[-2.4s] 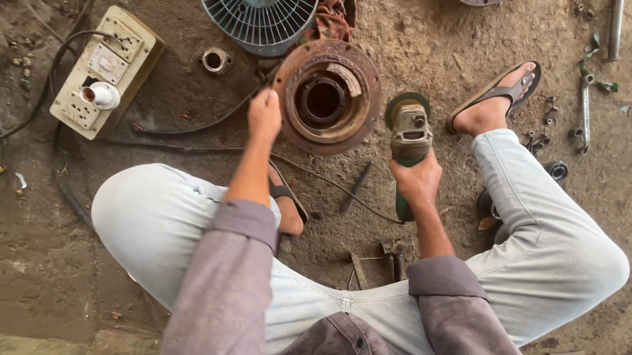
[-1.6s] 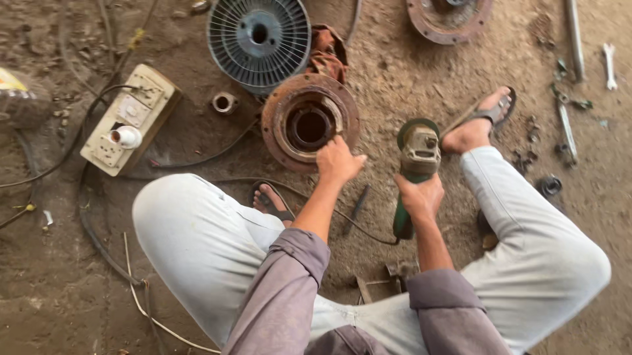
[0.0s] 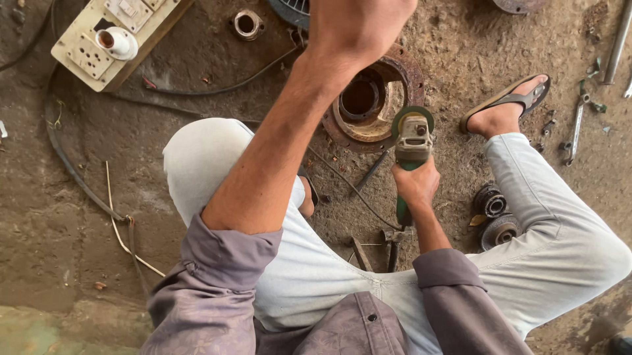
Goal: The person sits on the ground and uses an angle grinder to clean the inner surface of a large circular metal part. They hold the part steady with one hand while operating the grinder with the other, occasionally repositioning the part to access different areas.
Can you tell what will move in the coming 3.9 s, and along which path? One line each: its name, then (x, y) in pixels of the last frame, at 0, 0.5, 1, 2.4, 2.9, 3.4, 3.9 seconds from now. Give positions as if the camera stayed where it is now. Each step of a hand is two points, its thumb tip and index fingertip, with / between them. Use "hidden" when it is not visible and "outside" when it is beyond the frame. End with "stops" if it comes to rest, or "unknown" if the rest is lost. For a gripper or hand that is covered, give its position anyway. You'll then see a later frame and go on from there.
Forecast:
green angle grinder: (412, 155) (412, 162) (410, 163) (364, 156) (367, 153) (383, 160) (373, 158)
right hand: (396, 168)/(413, 157) (394, 174)/(412, 163) (393, 175)/(411, 165) (350, 169)/(372, 161) (350, 167)/(368, 159) (367, 171)/(385, 164) (359, 175)/(378, 163)

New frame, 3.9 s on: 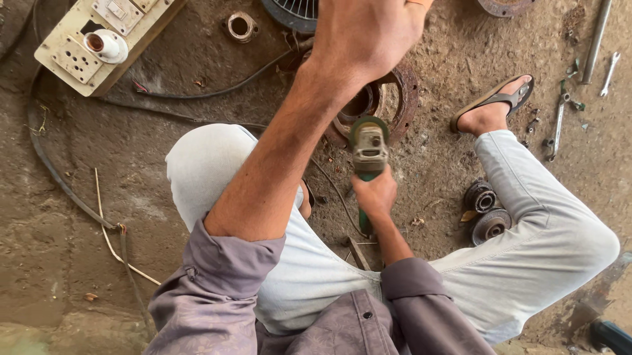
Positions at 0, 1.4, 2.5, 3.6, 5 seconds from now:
green angle grinder: (369, 163) (356, 158) (399, 164) (422, 160) (410, 157)
large rusty circular metal housing: (369, 101) (369, 101) (369, 101) (366, 99) (385, 98)
right hand: (356, 179)/(374, 167) (343, 173)/(365, 164) (383, 178)/(399, 168) (407, 165)/(420, 161) (395, 168)/(414, 158)

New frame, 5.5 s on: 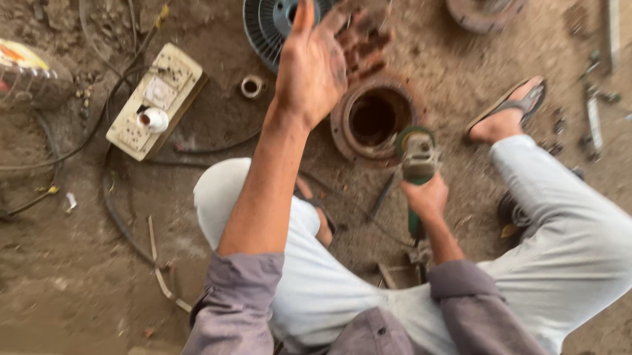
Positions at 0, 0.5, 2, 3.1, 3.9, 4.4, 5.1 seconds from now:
left hand: (299, 6)/outside (288, 16)/(337, 12) (236, 58)/(286, 58) (335, 196)/(335, 199) (358, 191)/(347, 197) (266, 36)/(308, 16) (285, 16)/outside

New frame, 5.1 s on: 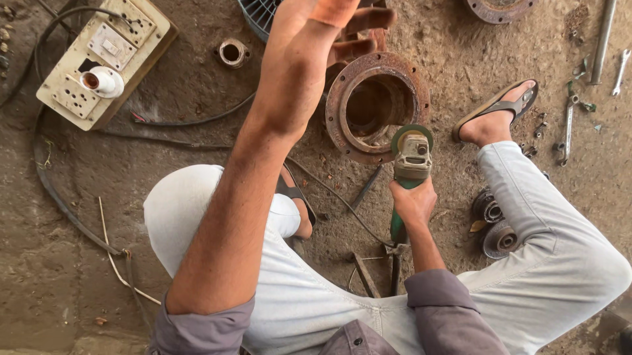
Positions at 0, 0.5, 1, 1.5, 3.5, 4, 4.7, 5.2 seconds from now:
green angle grinder: (411, 173) (402, 174) (397, 172) (395, 173) (399, 168) (395, 168) (387, 167) (373, 169)
left hand: outside (356, 6)/(390, 3) (358, 1)/outside outside outside outside outside (367, 4)/outside
right hand: (393, 182)/(411, 175) (387, 187)/(403, 176) (381, 185)/(400, 176) (379, 185)/(399, 176) (380, 178)/(407, 172) unknown

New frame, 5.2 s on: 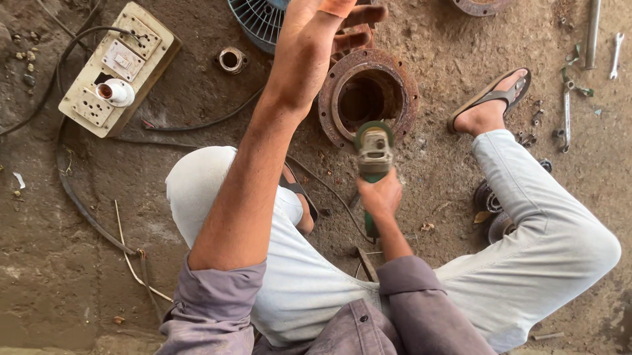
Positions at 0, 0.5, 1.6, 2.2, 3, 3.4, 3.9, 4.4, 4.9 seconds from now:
green angle grinder: (374, 167) (371, 163) (419, 153) (400, 142) (382, 158) (384, 160) (382, 162) (373, 162) (349, 150)
large rusty circular metal housing: (367, 100) (367, 100) (350, 95) (361, 97) stops
left hand: outside outside (328, 116)/(298, 74) (389, 15)/outside (380, 26)/(366, 21) (387, 27)/(375, 23) (394, 22)/(383, 11) (396, 20)/(394, 12) (379, 13)/(365, 38)
right hand: (362, 181)/(382, 171) (364, 182)/(383, 169) (402, 162)/(418, 155) (388, 158)/(409, 148) (369, 170)/(393, 162) (369, 173)/(393, 165) (372, 177)/(391, 167) (363, 179)/(383, 168) (339, 165)/(361, 157)

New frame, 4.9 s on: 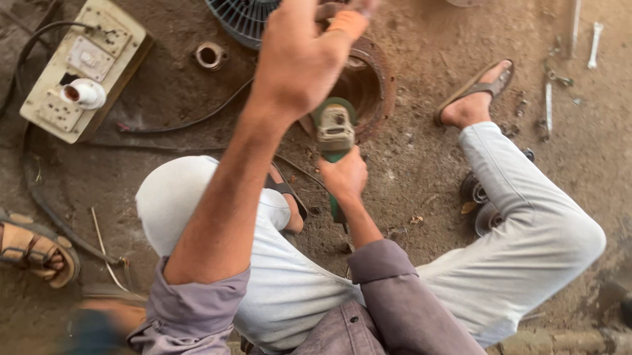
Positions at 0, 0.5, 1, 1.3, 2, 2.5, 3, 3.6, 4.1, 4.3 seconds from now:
green angle grinder: (336, 145) (418, 123) (397, 127) (372, 138) (372, 144) (395, 144) (395, 119) (402, 117) (396, 102) (393, 100)
large rusty circular metal housing: (351, 91) (351, 91) (351, 91) (351, 91) (351, 91) (340, 87) (335, 81) (333, 87) stops
left hand: (361, 5)/(348, 31) outside outside (328, 5)/outside (301, 33)/(262, 15) (325, 99)/(281, 69) (305, 90)/(288, 36) outside outside outside
right hand: (326, 161)/(348, 152) (400, 138)/(414, 129) (386, 147)/(401, 134) (365, 152)/(383, 142) (360, 153)/(379, 138) (381, 147)/(401, 140) (432, 96)/(450, 91) (387, 131)/(406, 121) (383, 116)/(400, 103) (381, 113)/(401, 101)

